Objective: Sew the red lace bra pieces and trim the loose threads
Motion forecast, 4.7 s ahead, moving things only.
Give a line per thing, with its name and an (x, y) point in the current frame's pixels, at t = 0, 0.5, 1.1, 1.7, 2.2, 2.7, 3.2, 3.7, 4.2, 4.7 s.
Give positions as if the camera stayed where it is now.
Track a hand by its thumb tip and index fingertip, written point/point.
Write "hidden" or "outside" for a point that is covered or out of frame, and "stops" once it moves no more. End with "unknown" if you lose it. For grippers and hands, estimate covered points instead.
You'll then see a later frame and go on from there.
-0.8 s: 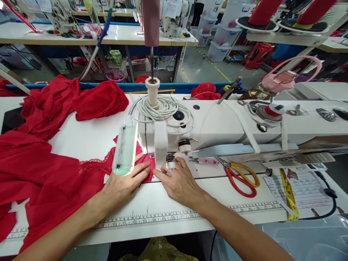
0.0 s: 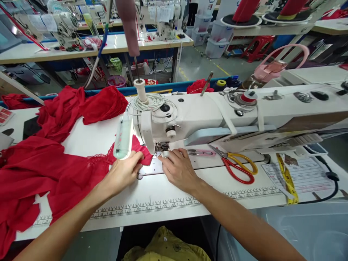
red lace bra: (98, 174) (99, 178) (105, 180) (101, 182) (102, 178) (101, 173) (85, 196) (79, 255) outside (151, 247)
left hand: (141, 162)/(141, 164) (141, 165)/(139, 169) (149, 164)/(154, 167) (153, 176)/(150, 168) (146, 170)/(150, 162) (145, 162)/(149, 153) (98, 171)/(105, 178) (13, 247)/(71, 223) outside/(135, 259) outside/(98, 247)
right hand: (165, 161)/(160, 160) (164, 163)/(160, 163) (161, 164)/(156, 162) (163, 168)/(157, 168) (164, 167)/(156, 167) (165, 161)/(166, 166) (163, 161)/(157, 162) outside outside (218, 225)/(216, 228)

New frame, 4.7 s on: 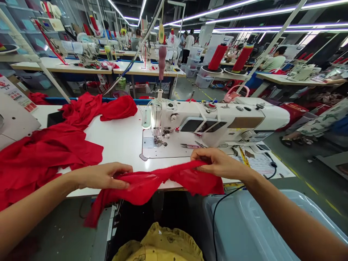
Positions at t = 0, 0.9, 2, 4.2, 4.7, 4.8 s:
red lace bra: (160, 179) (165, 171) (157, 165) (154, 172) stops
left hand: (131, 187)/(124, 184) (112, 159)/(120, 159) (130, 163)/(129, 161) unknown
right hand: (199, 166)/(198, 167) (186, 152)/(184, 152) (143, 172)/(137, 168) (183, 156)/(179, 155) (179, 158)/(181, 156) (179, 156)/(180, 156)

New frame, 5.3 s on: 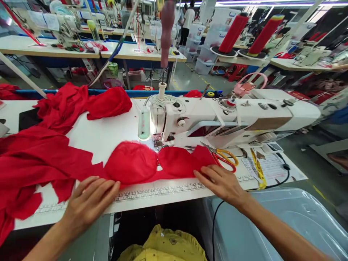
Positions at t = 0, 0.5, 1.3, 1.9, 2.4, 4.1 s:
red lace bra: (158, 165) (156, 171) (158, 169) (157, 169) (155, 168) (151, 188)
left hand: (104, 192)/(120, 186) (139, 184)/(144, 171) (149, 182)/(158, 176) (142, 183)/(162, 176) (162, 176)/(166, 174) unknown
right hand: (208, 175)/(195, 173) (170, 180)/(162, 169) (165, 179)/(161, 163) (168, 164)/(166, 153) (166, 157)/(167, 160) (170, 178)/(165, 173)

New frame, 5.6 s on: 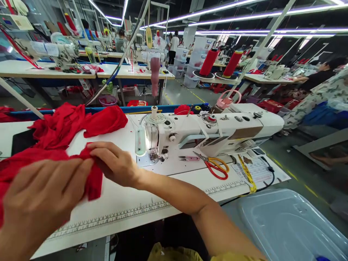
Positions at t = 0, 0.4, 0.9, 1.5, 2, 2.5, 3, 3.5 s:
red lace bra: (87, 174) (112, 167) (111, 167) (112, 164) (118, 156) stops
left hand: (88, 172)/(96, 164) (139, 171)/(142, 174) (145, 183)/(145, 168) (151, 184)/(148, 172) (151, 178)/(149, 165) (151, 177)/(149, 167) (149, 177)/(150, 163) (149, 173)/(149, 161)
right hand: (97, 157)/(89, 154) (157, 166)/(150, 164) (161, 166)/(157, 168) (158, 171)/(150, 166) (159, 167)/(153, 161) (160, 167)/(153, 164) (160, 167)/(154, 164) (161, 165)/(165, 172)

